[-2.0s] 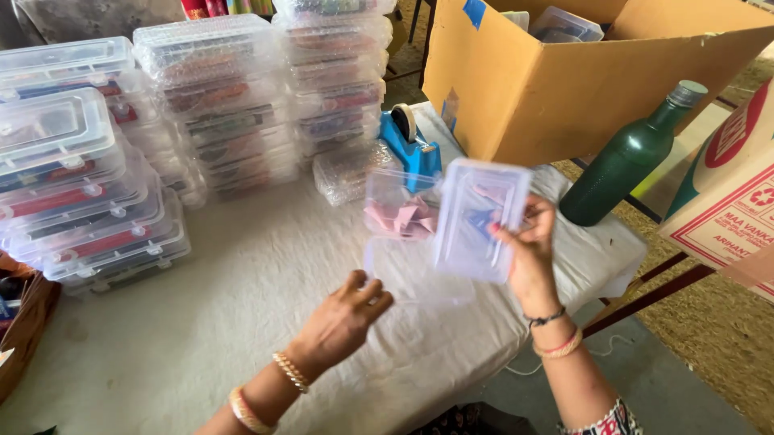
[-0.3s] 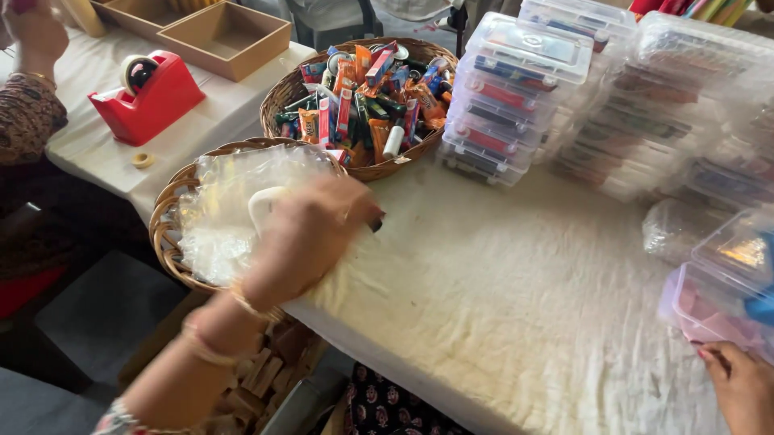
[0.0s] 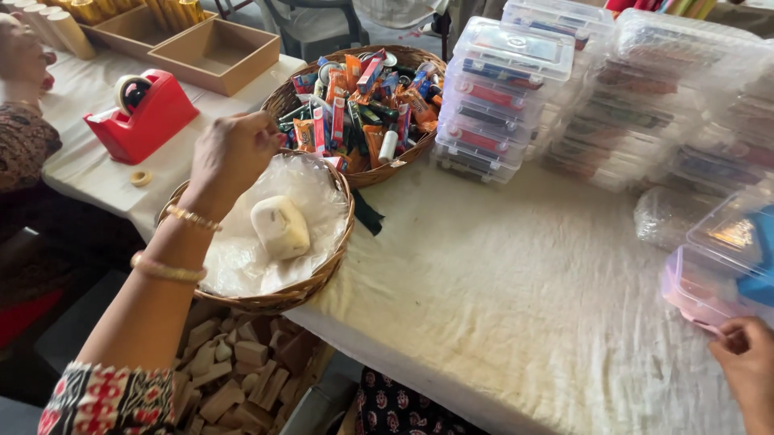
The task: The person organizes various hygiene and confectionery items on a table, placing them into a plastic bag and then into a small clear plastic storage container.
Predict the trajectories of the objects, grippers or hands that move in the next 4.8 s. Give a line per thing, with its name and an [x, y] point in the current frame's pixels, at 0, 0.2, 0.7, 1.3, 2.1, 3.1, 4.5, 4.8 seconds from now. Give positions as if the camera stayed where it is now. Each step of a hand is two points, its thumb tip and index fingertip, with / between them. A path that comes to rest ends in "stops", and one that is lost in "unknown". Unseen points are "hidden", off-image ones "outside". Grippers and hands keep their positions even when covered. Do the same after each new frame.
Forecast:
pink cloth: [699, 300] [693, 298] [672, 291] [640, 281] [618, 278] [614, 239] [627, 230] [617, 248]
small dark green bottle: hidden hidden hidden hidden hidden [567, 225] [577, 244] [577, 244]
left hand: [281, 139]/[274, 136] [315, 127]/[304, 122] [358, 121]/[355, 107] [358, 112]/[356, 107] [364, 104]/[360, 93] [565, 210]/[561, 208] [561, 209]/[545, 206] [435, 111]/[425, 107]

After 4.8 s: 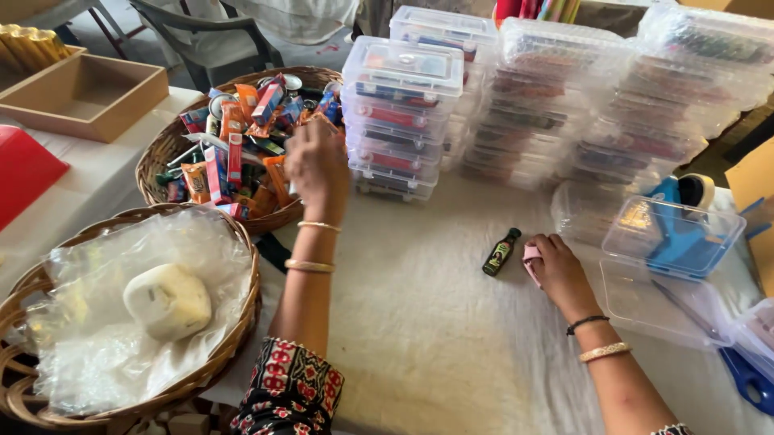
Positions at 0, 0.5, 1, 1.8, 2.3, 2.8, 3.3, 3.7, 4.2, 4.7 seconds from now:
pink cloth: [532, 260] [558, 248] [509, 217] [495, 264] [562, 232] [537, 235] [537, 240] [548, 237] [519, 242] [560, 246]
small white bottle with black cap: hidden hidden hidden [507, 221] [477, 235] [492, 253] stops
orange soap packet: [277, 179] [277, 179] [277, 179] [277, 179] [277, 179] [277, 179] [335, 202] [391, 224] [481, 259] [546, 250]
left hand: [339, 137]/[329, 135] [303, 148]/[289, 136] [499, 232]/[514, 221] [502, 214]/[512, 210] [481, 212]/[485, 209] [482, 221]/[484, 210] [304, 158]/[289, 151] [295, 154]/[291, 141] [490, 214]/[495, 210] [557, 271]/[543, 226]
right hand: [534, 258]/[531, 245] [559, 239]/[561, 228] [510, 249]/[507, 221] [495, 256]/[497, 234] [568, 224]/[562, 228] [534, 244]/[536, 236] [536, 242]/[541, 233] [551, 233]/[553, 230] [533, 242]/[508, 229] [550, 246]/[532, 229]

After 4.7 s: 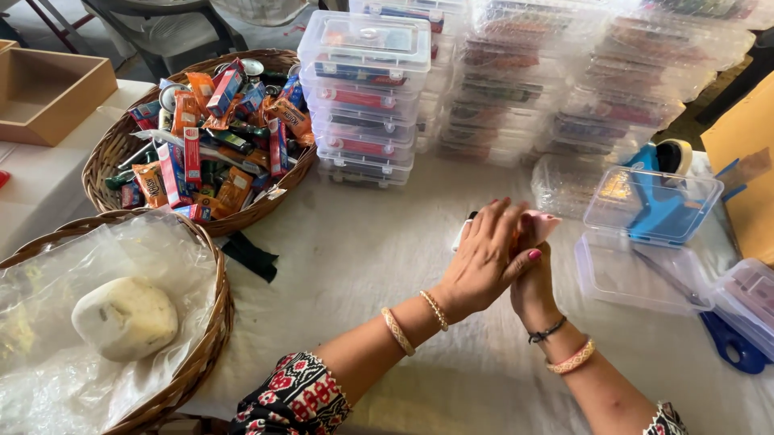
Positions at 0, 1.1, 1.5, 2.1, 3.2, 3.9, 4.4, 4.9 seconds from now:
pink cloth: [539, 226] [519, 215] [517, 215] [528, 214] [480, 235] [515, 236] hidden hidden
orange soap packet: [522, 233] [447, 215] [459, 231] stops
blue and red Colgate toothpaste box: [278, 147] [278, 147] [278, 147] [278, 147] [440, 225] stops
left hand: [536, 253]/[519, 207] [443, 223]/[442, 202] [435, 201]/[434, 193] [271, 162]/[254, 139] [430, 221]/[424, 204] [447, 249]/[431, 220] [444, 261]/[434, 217] [247, 271]/[233, 259]
right hand: [529, 226]/[510, 210] [509, 225]/[521, 201] [507, 227]/[516, 209] [524, 214]/[537, 205] [468, 259]/[474, 258] [513, 255]/[508, 211] [511, 239]/[512, 226] [518, 239]/[518, 224]

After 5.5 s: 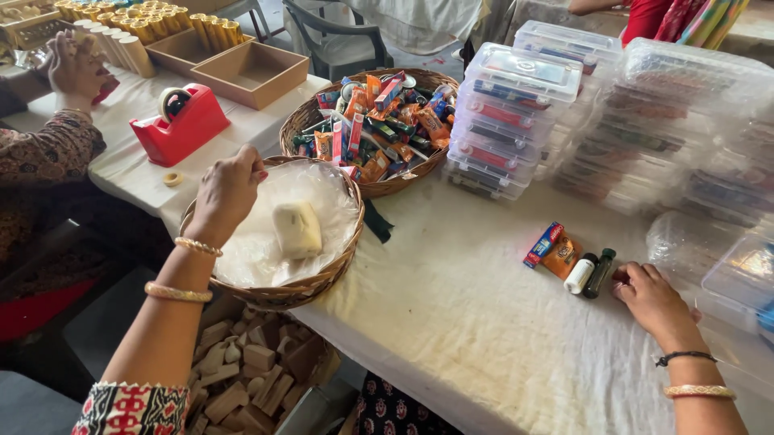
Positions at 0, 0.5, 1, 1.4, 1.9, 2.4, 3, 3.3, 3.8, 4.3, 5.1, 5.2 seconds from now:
blue and red Colgate toothpaste box: [544, 244] [544, 244] [544, 244] [544, 244] [544, 244] [544, 244] [549, 248] [547, 258] [575, 231] [605, 261] [590, 264] [584, 271]
clear plastic bag: [284, 187] [232, 126] [546, 205] [571, 242] [550, 262] [534, 267] [521, 272] [516, 280] [509, 269] [518, 269] stops
left hand: [263, 171]/[256, 168] [196, 123]/[193, 124] [482, 183]/[488, 170] [573, 225]/[577, 185] [543, 252]/[535, 243] [528, 231]/[515, 236] [521, 242]/[518, 247] [521, 246]/[519, 249] [517, 239]/[517, 244] [521, 238]/[521, 240] stops
right hand: [616, 288]/[620, 277] [616, 288]/[619, 276] [630, 261]/[629, 237] [597, 279]/[604, 255] [609, 263]/[592, 257] [579, 286]/[589, 276] [568, 271]/[568, 240] [556, 272]/[549, 242] [587, 247]/[590, 230] [617, 267]/[617, 252] [596, 272]/[594, 252] [597, 275]/[594, 255]

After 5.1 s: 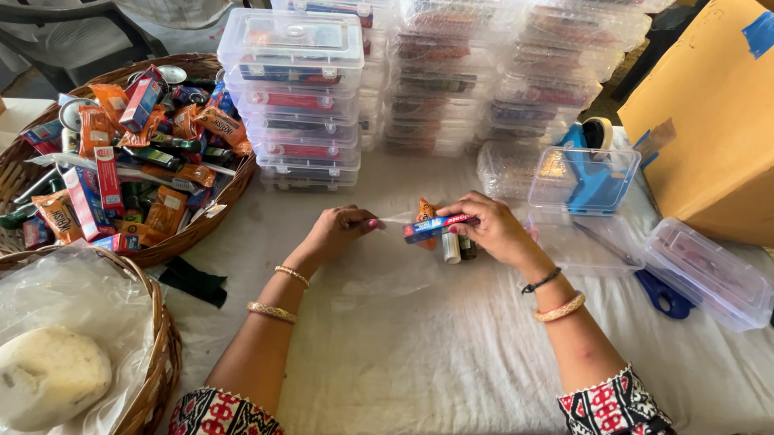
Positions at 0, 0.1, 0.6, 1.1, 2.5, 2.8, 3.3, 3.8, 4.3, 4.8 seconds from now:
small dark green bottle: [467, 245] [467, 245] [467, 245] [467, 245] [467, 245] [467, 245] [474, 235] [474, 209] [385, 244] [353, 252]
blue and red Colgate toothpaste box: [439, 226] [437, 233] [436, 221] [435, 233] [369, 276] [360, 269] stops
clear plastic bag: [385, 256] [384, 257] [379, 259] [379, 252] [372, 255] [369, 252] stops
left hand: [375, 226]/[378, 222] [377, 224]/[378, 220] [377, 226]/[376, 221] [373, 218]/[377, 218] [381, 219]/[378, 218] [380, 219]/[377, 215] [357, 211]/[353, 212] stops
right hand: [446, 232]/[438, 214] [448, 234]/[439, 217] [452, 223]/[450, 202] [452, 232]/[447, 212] [423, 279]/[387, 261] [448, 227]/[433, 215] [463, 227]/[465, 201] [482, 191]/[485, 179] [415, 238]/[416, 225] [412, 247]/[412, 215]

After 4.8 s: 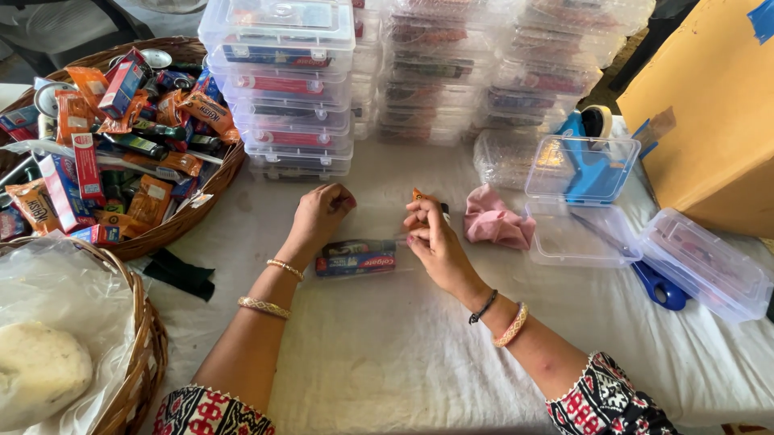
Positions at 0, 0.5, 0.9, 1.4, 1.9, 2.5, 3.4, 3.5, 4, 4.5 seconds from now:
small white bottle with black cap: [444, 214] [444, 214] [444, 214] [444, 214] [444, 214] [444, 214] [444, 214] [444, 214] [463, 231] [423, 208]
orange soap packet: [420, 198] [420, 198] [420, 198] [411, 218] [406, 228] [400, 217] [351, 223] stops
left hand: [351, 205]/[349, 200] [335, 198]/[332, 194] [320, 206]/[317, 203] [324, 208]/[320, 206] [326, 210]/[322, 209] [321, 207]/[319, 206] [328, 202]/[319, 199] [331, 203]/[321, 201] [342, 206]/[331, 196] [352, 209]/[342, 202]
right hand: [409, 240]/[408, 208] [454, 199]/[453, 180] [454, 223]/[447, 197] [416, 216]/[416, 192] [422, 220]/[415, 201] [419, 219]/[425, 208] [411, 214]/[382, 220] [402, 217]/[368, 224] [452, 214]/[458, 191] [441, 195]/[440, 194]

